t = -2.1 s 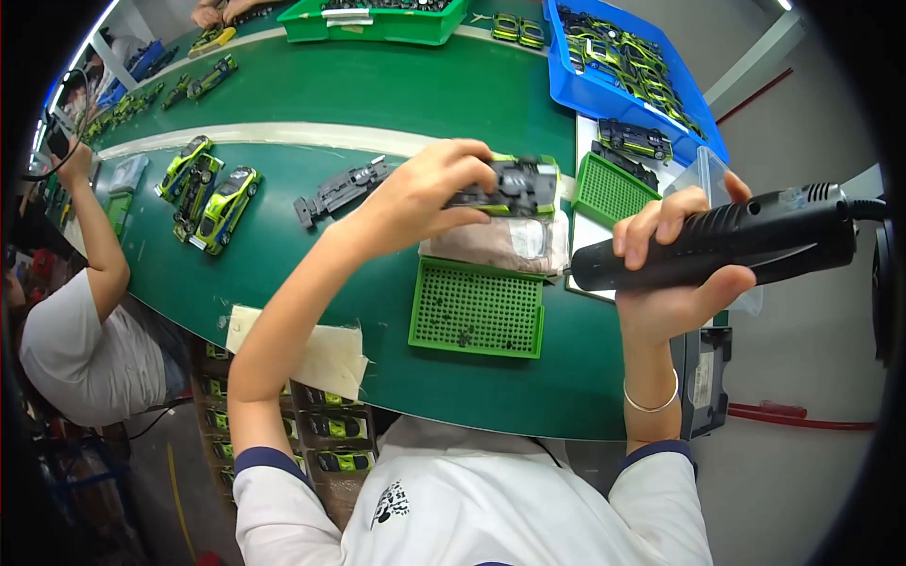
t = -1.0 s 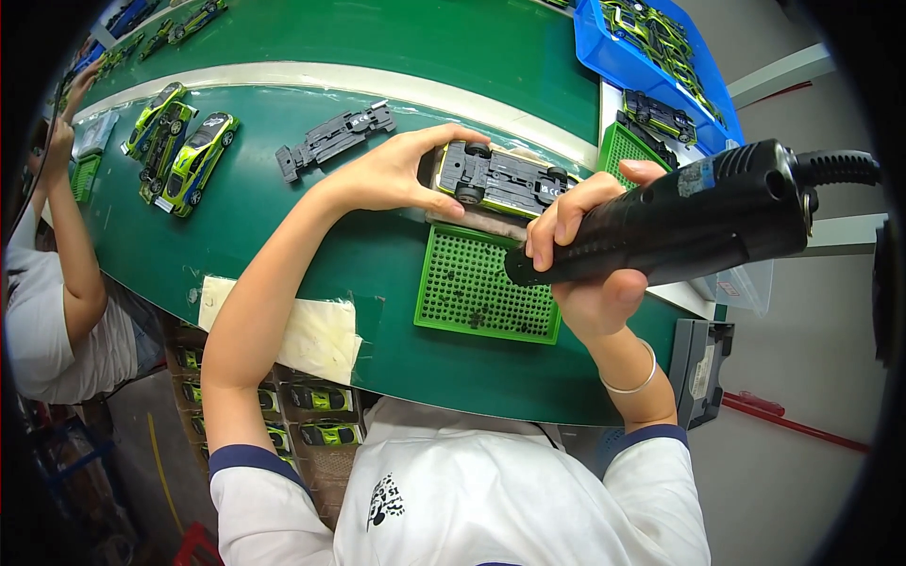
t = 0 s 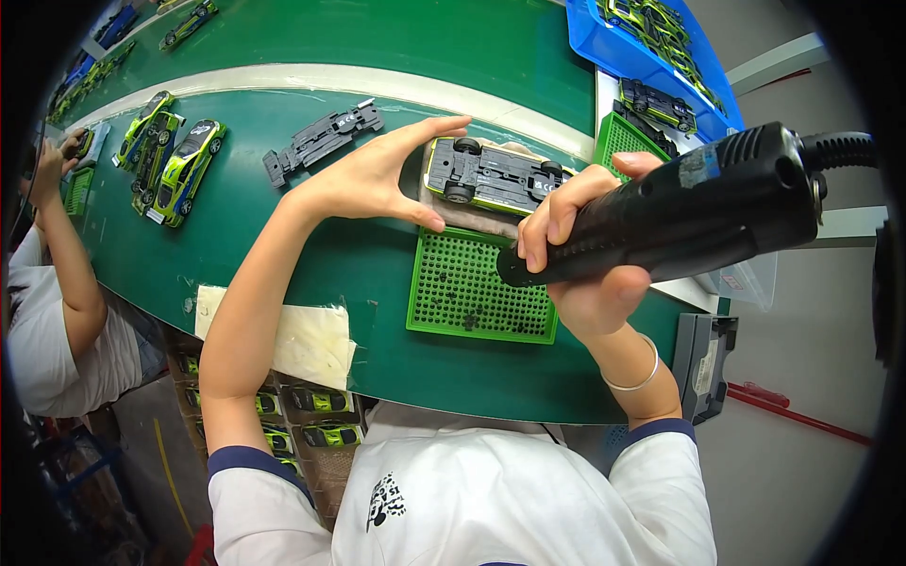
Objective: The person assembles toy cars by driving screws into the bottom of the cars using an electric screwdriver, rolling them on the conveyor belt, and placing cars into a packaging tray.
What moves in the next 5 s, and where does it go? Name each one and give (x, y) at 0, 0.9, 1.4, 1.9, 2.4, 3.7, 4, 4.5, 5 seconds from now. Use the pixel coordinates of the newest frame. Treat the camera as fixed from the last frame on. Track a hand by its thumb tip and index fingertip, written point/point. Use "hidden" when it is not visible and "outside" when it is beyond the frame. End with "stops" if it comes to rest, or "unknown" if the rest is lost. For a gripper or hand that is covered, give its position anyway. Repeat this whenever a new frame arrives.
black electric screwdriver: (662, 215) outside outside (583, 83) (527, 151) (756, 148) (752, 144) (735, 134) (738, 137)
left hand: (441, 227)/(468, 122) (448, 219)/(467, 142) (449, 218)/(462, 143) (453, 215)/(473, 137) unknown
right hand: (647, 289)/(605, 143) (572, 26)/outside (513, 23)/outside (732, 153)/outside (537, 279)/(476, 86) (768, 197)/(712, 89) (759, 188)/(700, 88) (727, 175)/(676, 84) (741, 186)/(670, 90)

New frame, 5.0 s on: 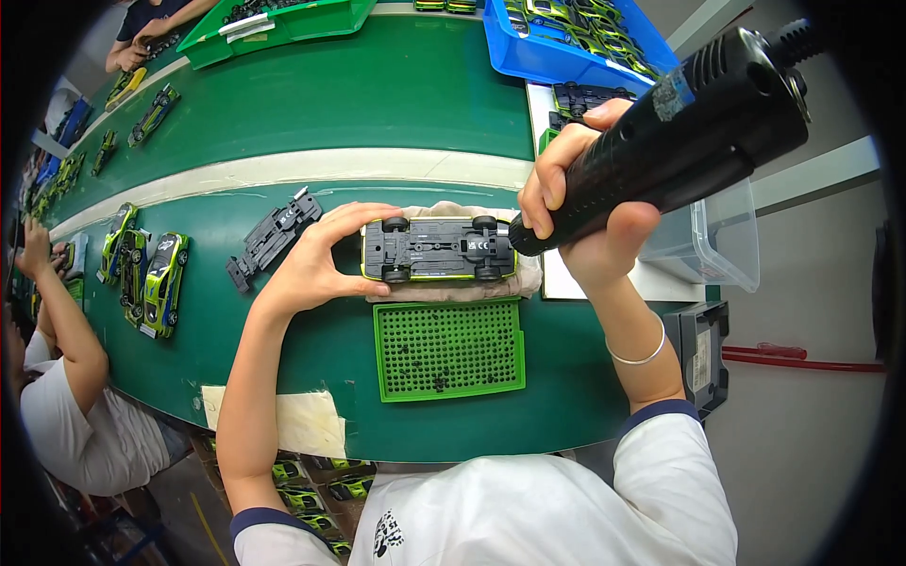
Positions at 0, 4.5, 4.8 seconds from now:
black electric screwdriver: (661, 149) hidden (696, 83)
lime green toy car: hidden (190, 96) (228, 109)
left hand: (389, 298)/(399, 215) (185, 118)/(171, 111) (208, 115)/(228, 113)

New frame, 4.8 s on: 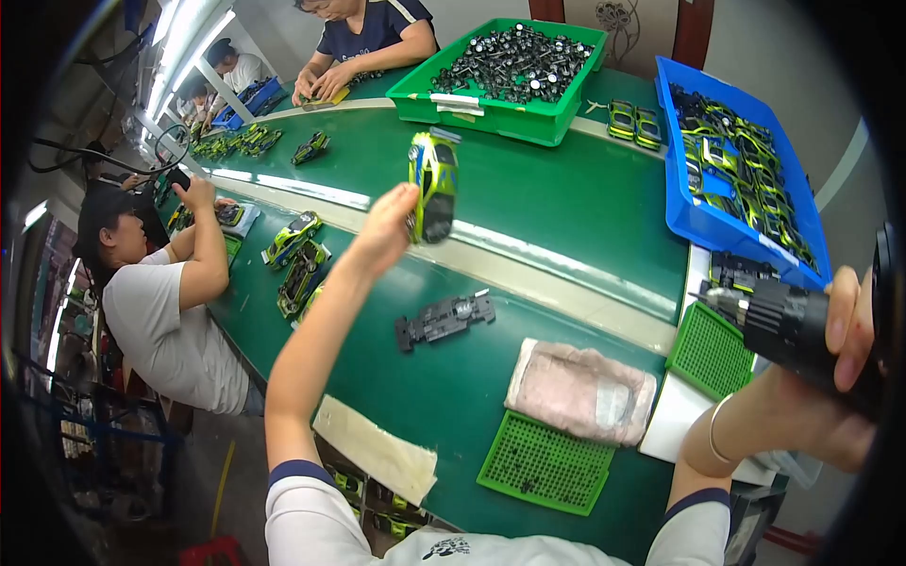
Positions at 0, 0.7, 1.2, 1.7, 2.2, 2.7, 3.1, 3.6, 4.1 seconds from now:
black electric screwdriver: (800, 328) (758, 454) (642, 455) (632, 450) (623, 449) (614, 470) (583, 379) (554, 323) (561, 340)
lime green toy car: (432, 185) (587, 363) (579, 379) (571, 375) (566, 376) stops
left hand: (412, 185)/(430, 188) (557, 384)/(563, 361) (566, 404)/(582, 378) (549, 400)/(568, 324) (544, 402)/(568, 321) (534, 402)/(563, 333) (535, 407)/(563, 342) (532, 406)/(555, 352) (536, 403)/(561, 343)

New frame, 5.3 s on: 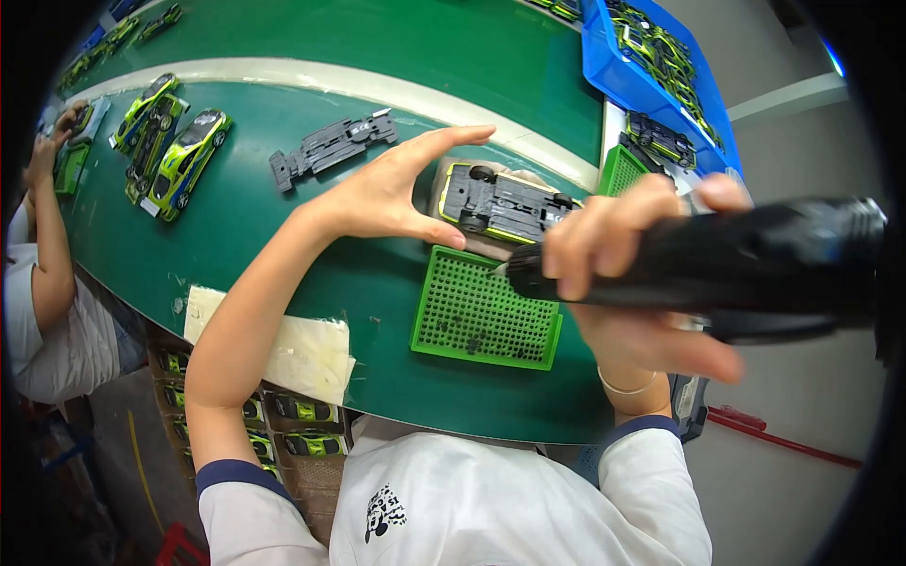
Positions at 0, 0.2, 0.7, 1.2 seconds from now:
black electric screwdriver: (701, 263) (761, 274) (742, 193) (739, 183)
left hand: (453, 254)/(491, 134) (462, 244)/(499, 152) (459, 249)/(491, 148) (459, 252)/(488, 147)
right hand: (751, 426)/(757, 180) (796, 409)/(818, 208) (741, 233)/(701, 137) (744, 230)/(687, 131)

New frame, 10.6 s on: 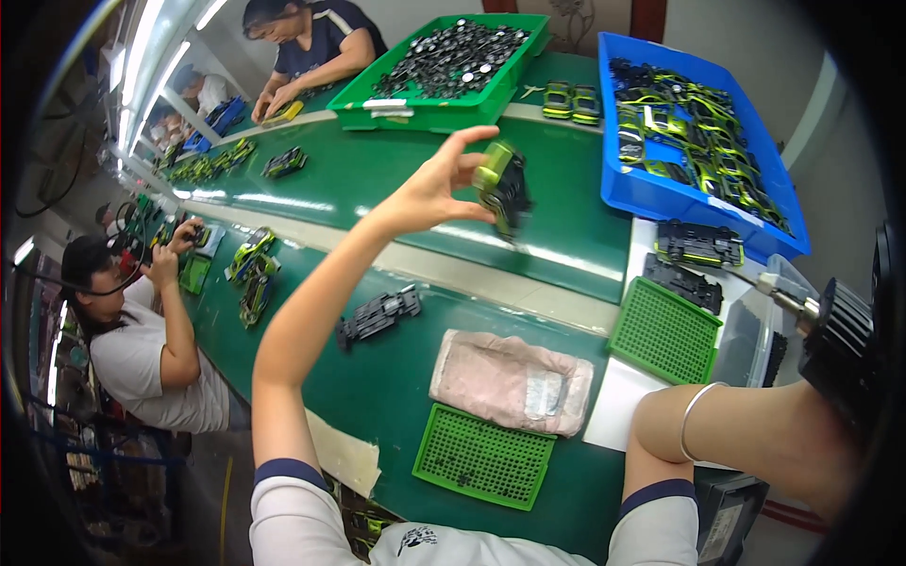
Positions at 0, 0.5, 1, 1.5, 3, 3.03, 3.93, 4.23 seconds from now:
black electric screwdriver: hidden hidden hidden (699, 374) (676, 536) (675, 530) (390, 308) (398, 292)
lime green toy car: (503, 188) (383, 242) (468, 365) (503, 371) (499, 372) stops
left hand: (483, 224)/(490, 135) (350, 287)/(340, 165) (459, 403)/(434, 301) (477, 402)/(480, 343) (459, 402)/(473, 320) (456, 398)/(472, 322) (467, 397)/(475, 331) (470, 397)/(478, 332)

